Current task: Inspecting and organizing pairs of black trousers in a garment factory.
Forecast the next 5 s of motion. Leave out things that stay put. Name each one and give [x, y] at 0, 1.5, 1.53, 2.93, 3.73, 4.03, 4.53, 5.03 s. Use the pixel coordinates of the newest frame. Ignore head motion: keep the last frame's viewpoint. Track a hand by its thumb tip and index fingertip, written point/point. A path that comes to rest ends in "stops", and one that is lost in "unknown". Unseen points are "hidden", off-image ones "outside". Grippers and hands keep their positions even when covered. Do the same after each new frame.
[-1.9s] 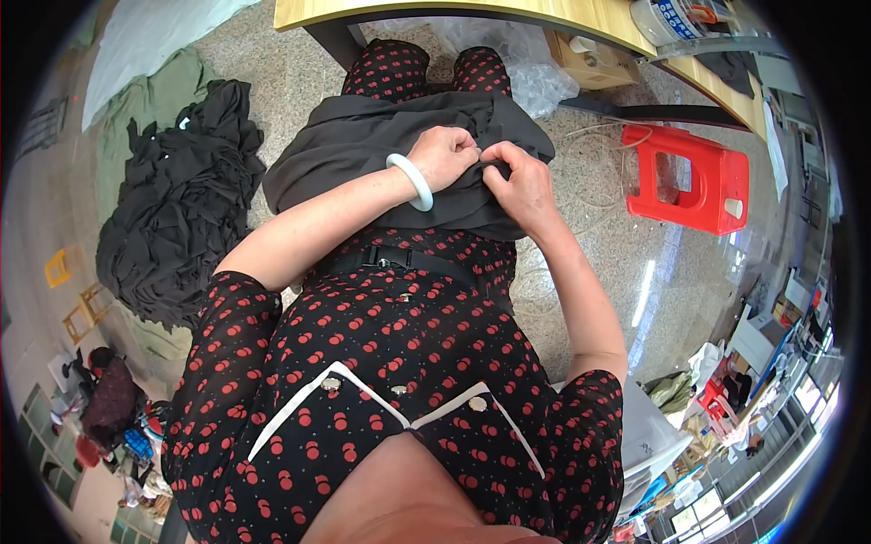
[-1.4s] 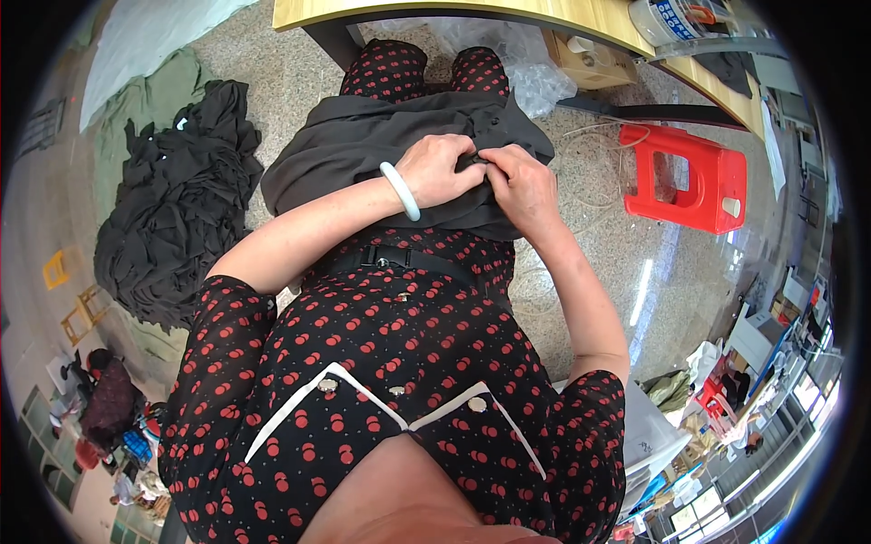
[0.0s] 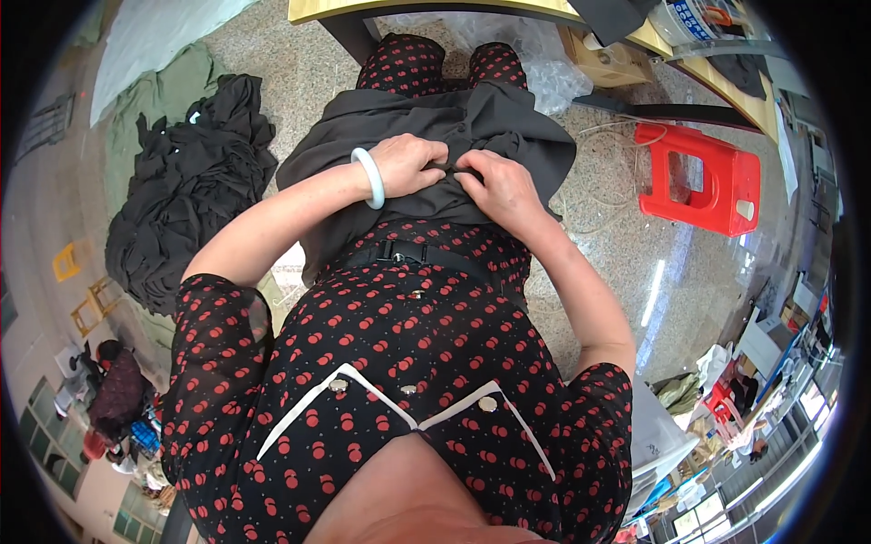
black trousers: [429, 136] [407, 149] [407, 149] [400, 138] [399, 139] [405, 145] stops
left hand: [435, 179]/[434, 167] [502, 127]/[497, 128] [504, 127]/[500, 128] [499, 141]/[493, 146] [492, 151]/[483, 147] stops
right hand: [461, 178]/[467, 169] [521, 151]/[517, 143] [521, 150]/[518, 140] [512, 155]/[510, 140] [509, 156]/[506, 148] stops

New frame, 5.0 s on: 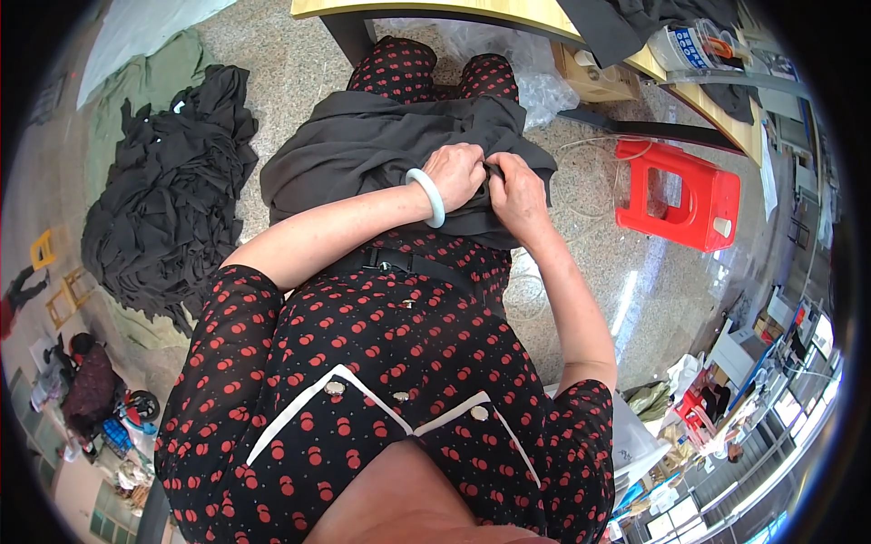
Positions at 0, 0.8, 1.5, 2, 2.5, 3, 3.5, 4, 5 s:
black trousers: [395, 152] [384, 148] [135, 163] hidden hidden hidden hidden hidden hidden
black trousers: hidden hidden [411, 176] [438, 174] [455, 172] [417, 182] [414, 203] [372, 157] [386, 163]
left hand: [477, 164]/[473, 163] [488, 181]/[481, 166] unknown
right hand: [496, 174]/[494, 164] [507, 168]/[499, 171] [531, 191]/[536, 181] [553, 233]/[556, 221] [607, 189]/[610, 176] [495, 219]/[499, 207] [451, 205]/[456, 195] [465, 195]/[458, 186] [456, 186]/[456, 180]

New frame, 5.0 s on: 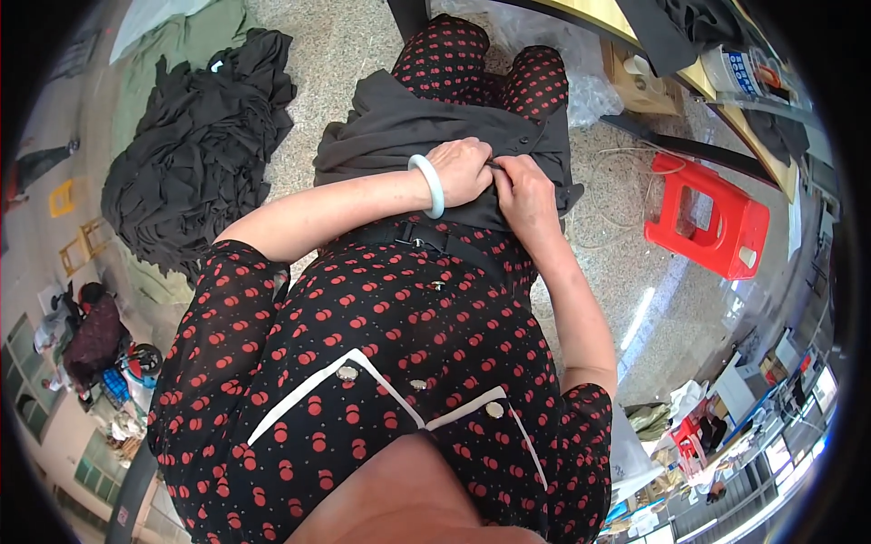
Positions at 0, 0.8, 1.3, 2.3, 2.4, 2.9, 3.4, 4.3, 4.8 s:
black trousers: [429, 139] [432, 132] [451, 185] [436, 136] [437, 135] [434, 135] [438, 139] [459, 179] [435, 139]
left hand: [487, 171]/[481, 164] [474, 155]/[476, 152] [487, 166]/[478, 159] [523, 151]/[514, 151] [524, 152]/[516, 153] [529, 162]/[517, 162] [512, 159]/[509, 156] [520, 131]/[499, 158] [535, 166]/[525, 157]
right hand: [499, 171]/[500, 165] [494, 171]/[493, 159] [515, 191]/[522, 181] [539, 175]/[536, 165] [539, 173]/[536, 161] [539, 168]/[538, 159] [529, 169]/[530, 160] [529, 204]/[540, 189] [547, 191]/[550, 185]

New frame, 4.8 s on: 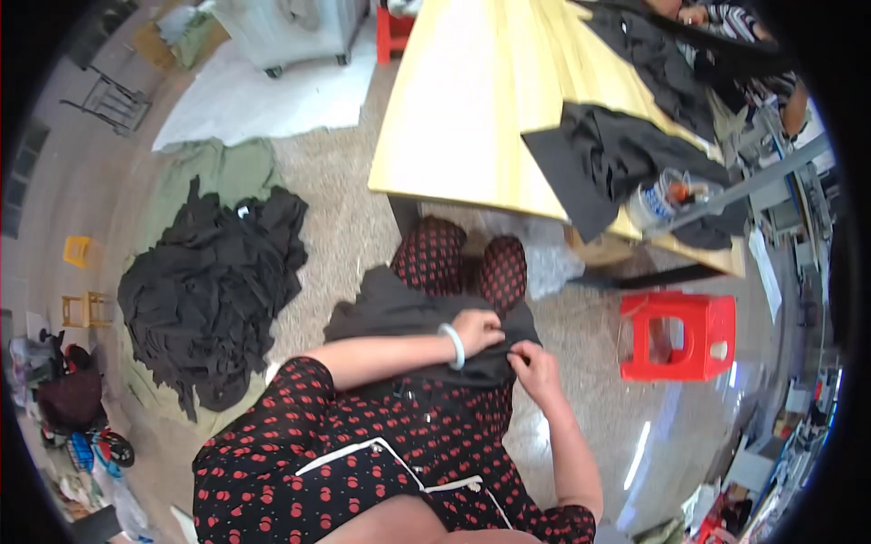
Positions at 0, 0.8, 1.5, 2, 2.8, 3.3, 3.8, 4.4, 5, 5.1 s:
black trousers: [422, 320] [429, 307] [432, 317] [415, 307] [431, 341] [383, 290] [110, 221] hidden hidden hidden
bundle of black trousers: [619, 163] [619, 163] [619, 163] [619, 163] [619, 163] [619, 163] [619, 163] [636, 151] [620, 158] [626, 158]
left hand: [502, 338]/[494, 331] [510, 320]/[506, 313] [503, 336]/[498, 335] [511, 336]/[505, 332] [501, 326]/[500, 322] [333, 228]/[326, 229] [59, 227]/[56, 240] [263, 257]/[254, 245] [300, 300]/[293, 289] [302, 302]/[295, 291]
right hand: [512, 357]/[515, 351] [515, 333]/[516, 328] [508, 344]/[509, 340] [516, 337]/[516, 334] [516, 327]/[516, 312] [522, 296]/[525, 280] [582, 219]/[587, 189] [592, 175]/[587, 107] [597, 175]/[587, 135] [608, 204]/[588, 152]

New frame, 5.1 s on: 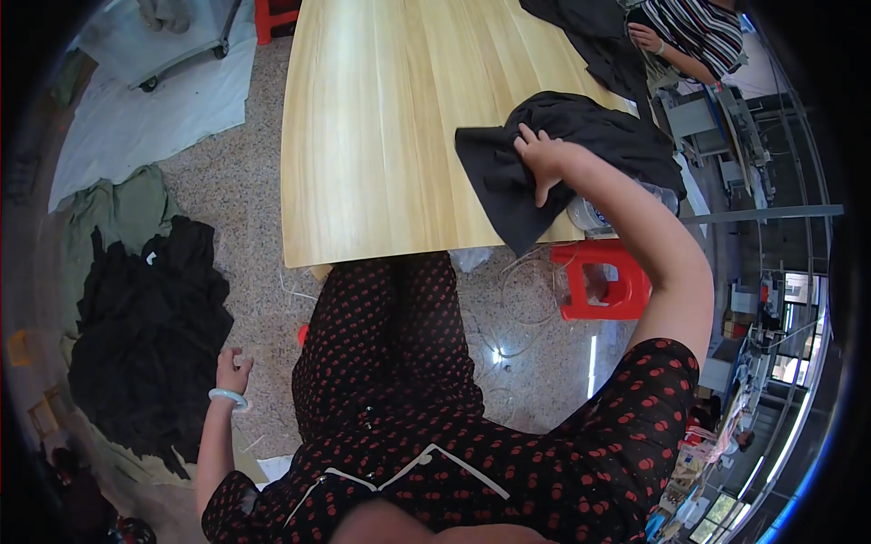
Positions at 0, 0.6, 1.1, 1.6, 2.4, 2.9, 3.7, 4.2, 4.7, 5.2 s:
bundle of black trousers: [565, 152] [564, 111] [254, 251] [429, 335] [428, 376] [449, 366] [420, 366] [417, 377] [419, 362] [423, 379]
left hand: [249, 362]/[237, 351] [262, 353]/[255, 343] [431, 289]/[442, 258] [379, 292]/[365, 253] [329, 431]/[318, 415] [387, 360]/[373, 330] [366, 417]/[367, 373] [321, 362]/[326, 352] [411, 392]/[411, 379] [354, 401]/[354, 397]
right hand: [545, 205]/[519, 143] [509, 60]/[498, 41] unknown

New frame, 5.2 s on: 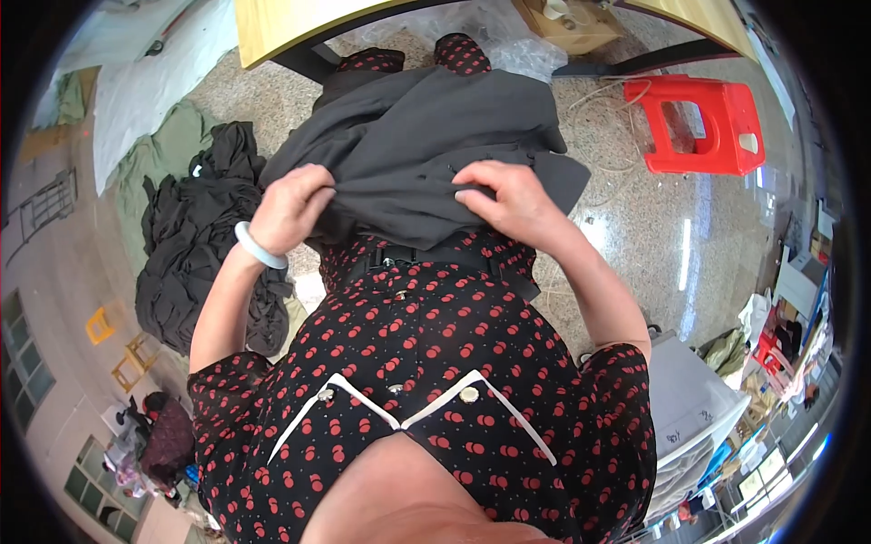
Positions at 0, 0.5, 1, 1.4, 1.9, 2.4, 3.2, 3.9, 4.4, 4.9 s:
bundle of black trousers: [415, 152] [389, 136] [381, 138] [384, 135] [385, 138] [391, 136] [394, 135] [402, 146] stops
left hand: [332, 194]/[332, 188] [474, 173]/[459, 171] [462, 149]/[452, 142] [453, 171]/[446, 166] [458, 167]/[456, 170] [447, 166]/[442, 161] [428, 160]/[433, 155] [451, 147]/[426, 140] [436, 163]/[428, 157] [440, 160]/[435, 163]
right hand: [468, 197]/[467, 182] [472, 200]/[465, 193] [472, 170]/[468, 160] [466, 176]/[465, 170] [471, 174]/[465, 164] [468, 163]/[463, 154] [456, 163]/[451, 152] [462, 190]/[462, 179] [462, 174]/[455, 167] [460, 167]/[457, 155]

